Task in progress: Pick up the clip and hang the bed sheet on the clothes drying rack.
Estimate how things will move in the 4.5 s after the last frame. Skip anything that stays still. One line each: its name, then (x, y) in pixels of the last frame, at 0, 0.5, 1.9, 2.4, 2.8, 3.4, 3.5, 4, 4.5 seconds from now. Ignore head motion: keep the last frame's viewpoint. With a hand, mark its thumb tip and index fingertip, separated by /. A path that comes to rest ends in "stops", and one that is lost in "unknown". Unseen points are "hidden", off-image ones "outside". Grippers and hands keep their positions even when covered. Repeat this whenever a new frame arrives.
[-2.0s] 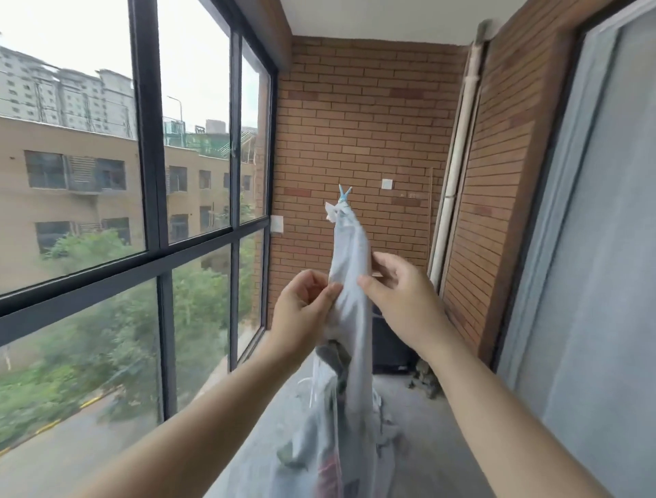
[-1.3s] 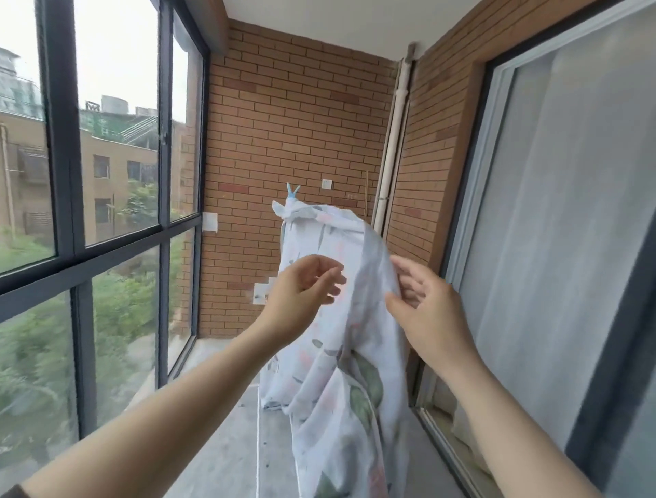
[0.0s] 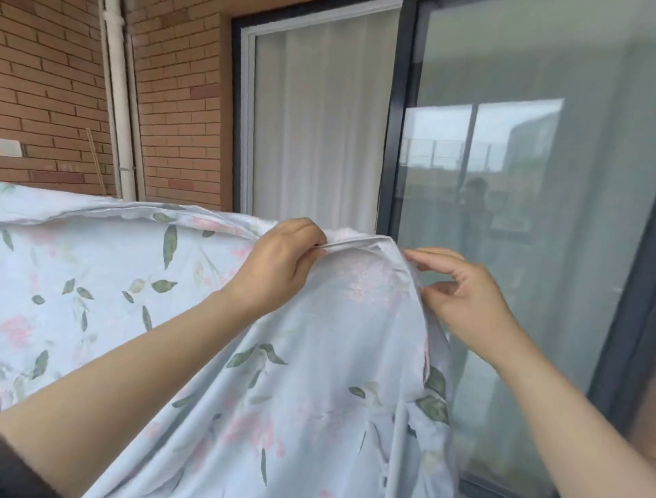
pale blue floral bed sheet: (246, 365) (214, 371) (234, 348) (245, 346) (259, 348) (287, 378) (289, 383) (299, 392) (284, 401)
left hand: (316, 240)/(317, 246) (307, 260)/(307, 264) (268, 418)/(268, 423) (246, 479)/(257, 475) outside outside outside outside outside
right hand: (419, 287)/(398, 253) (425, 286)/(408, 274) (366, 457)/(351, 443) outside outside outside outside outside outside

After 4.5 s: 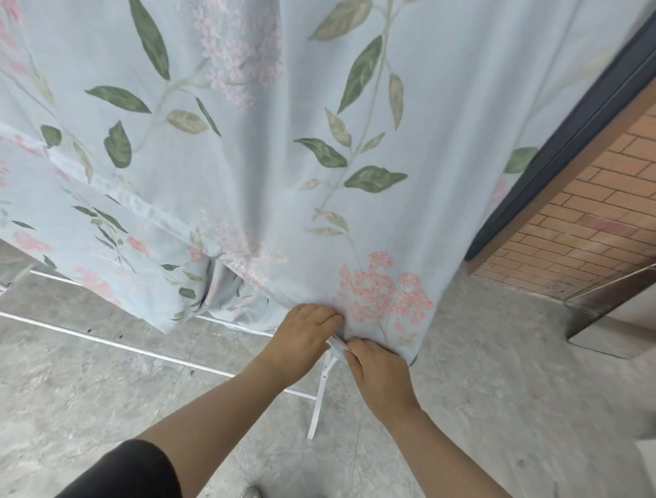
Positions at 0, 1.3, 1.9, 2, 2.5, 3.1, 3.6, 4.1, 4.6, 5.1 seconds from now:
pale blue floral bed sheet: (277, 159) (311, 212) (287, 237) (285, 243) (263, 307) (262, 302) (260, 303) (269, 321) (278, 299) (279, 294)
left hand: (325, 355)/(339, 327) (278, 365)/(285, 357) (295, 320)/(296, 320) (294, 308)/(298, 307) (286, 321)/(288, 319) (265, 341)/(269, 342) (258, 343)/(259, 344) (341, 375)/(318, 339) (310, 347)/(303, 357) (288, 354)/(286, 365)
right hand: (350, 346)/(349, 354) (352, 400)/(352, 397) (353, 364)/(350, 346) (353, 348)/(351, 332) (340, 358)/(338, 340) (320, 370)/(315, 356) (324, 369)/(325, 357) (367, 359)/(394, 350) (377, 370)/(376, 385) (352, 379)/(351, 392)

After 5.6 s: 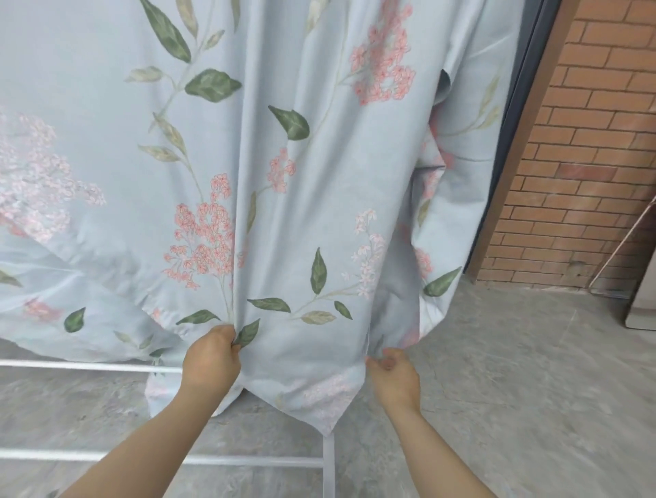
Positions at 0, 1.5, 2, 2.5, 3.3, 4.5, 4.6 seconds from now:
pale blue floral bed sheet: (241, 190) (280, 199) (275, 211) (279, 197) (262, 141) (251, 131) (253, 130)
left hand: (230, 346)/(225, 353) (351, 326)/(347, 342) (309, 363)/(309, 366) (345, 350)/(330, 354) (350, 216)/(342, 239) (339, 208)/(329, 232) (342, 208)/(332, 231)
right hand: (365, 354)/(377, 351) (462, 308)/(461, 327) (424, 357)/(446, 353) (457, 353)/(474, 357) (474, 246)/(472, 259) (523, 188)/(532, 180) (517, 179)/(528, 134)

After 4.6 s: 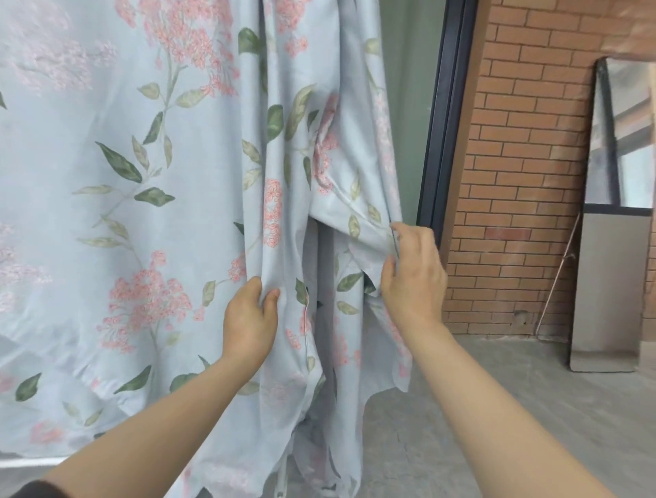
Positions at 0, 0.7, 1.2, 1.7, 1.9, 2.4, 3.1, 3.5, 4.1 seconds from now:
pale blue floral bed sheet: (195, 236) (210, 232) (217, 230) (210, 227) (215, 229) (226, 239) (222, 261) (224, 283) (223, 285)
left hand: (270, 287)/(260, 307) (253, 284)/(245, 303) (218, 304)/(227, 285) (319, 319)/(286, 261) (316, 325)/(272, 264) (268, 359)/(261, 361) (276, 426)/(279, 418) (270, 439)/(263, 454) (268, 449)/(263, 455)
right hand: (396, 260)/(395, 230) (436, 270)/(426, 272) (485, 281)/(474, 280) (378, 307)/(423, 246) (416, 301)/(415, 266) (441, 292)/(437, 280) (362, 366)/(385, 338) (357, 383)/(382, 349) (360, 382)/(392, 347)

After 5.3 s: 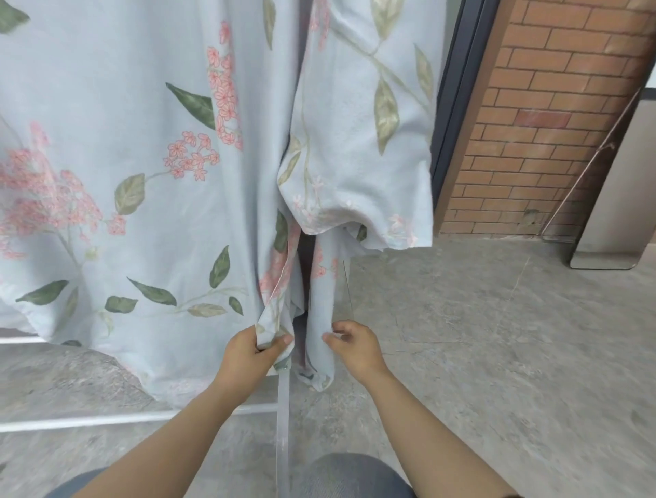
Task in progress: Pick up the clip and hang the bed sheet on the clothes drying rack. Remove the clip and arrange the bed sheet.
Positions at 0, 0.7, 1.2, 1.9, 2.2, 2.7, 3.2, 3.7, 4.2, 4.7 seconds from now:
pale blue floral bed sheet: (210, 180) (198, 177) (176, 153) stops
left hand: (288, 333)/(281, 347) (308, 356)/(288, 377) (409, 348)/(406, 347) (564, 257)/(556, 260) outside unknown
right hand: (324, 335)/(325, 332) (383, 356)/(377, 346) (434, 358)/(426, 346) (631, 282)/(613, 270) outside unknown

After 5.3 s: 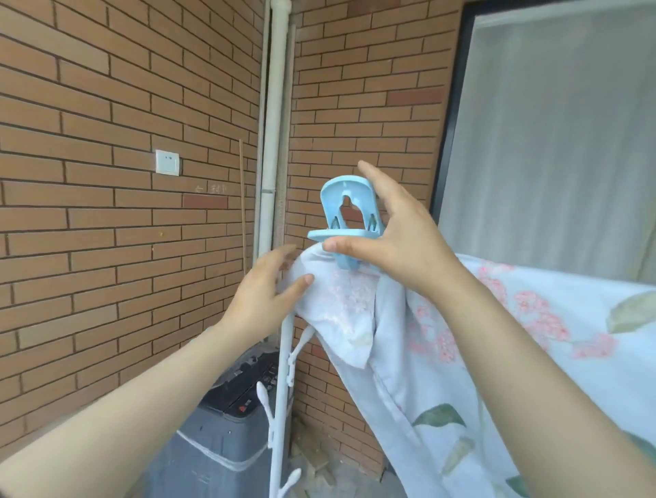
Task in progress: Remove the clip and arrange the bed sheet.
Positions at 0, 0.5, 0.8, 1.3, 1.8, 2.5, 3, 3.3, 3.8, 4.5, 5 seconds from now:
pale blue floral bed sheet: (461, 380) (467, 403) (463, 396) (488, 392) (501, 398) (483, 401) (480, 409) (471, 411) (482, 426) (481, 429) (475, 426)
large light blue plastic clip: (348, 221) (341, 217) (328, 213) (341, 216) (333, 212) (306, 198) (241, 241) (229, 313) (238, 371) (239, 361) (247, 408)
left hand: (310, 274)/(301, 246) (308, 263)/(311, 266) (307, 262)/(309, 268) (319, 255)/(325, 183) (336, 201)/(334, 187) (305, 168)/(293, 174) (252, 194)/(244, 210) (245, 276)/(226, 283) (260, 345)/(236, 346) (266, 360)/(243, 335) (242, 382)/(254, 362)
right hand: (321, 244)/(357, 160) (318, 237)/(337, 179) (311, 231)/(332, 174) (365, 272)/(397, 223) (391, 261)/(388, 244) (391, 259)/(394, 248) (390, 257)/(396, 246) stops

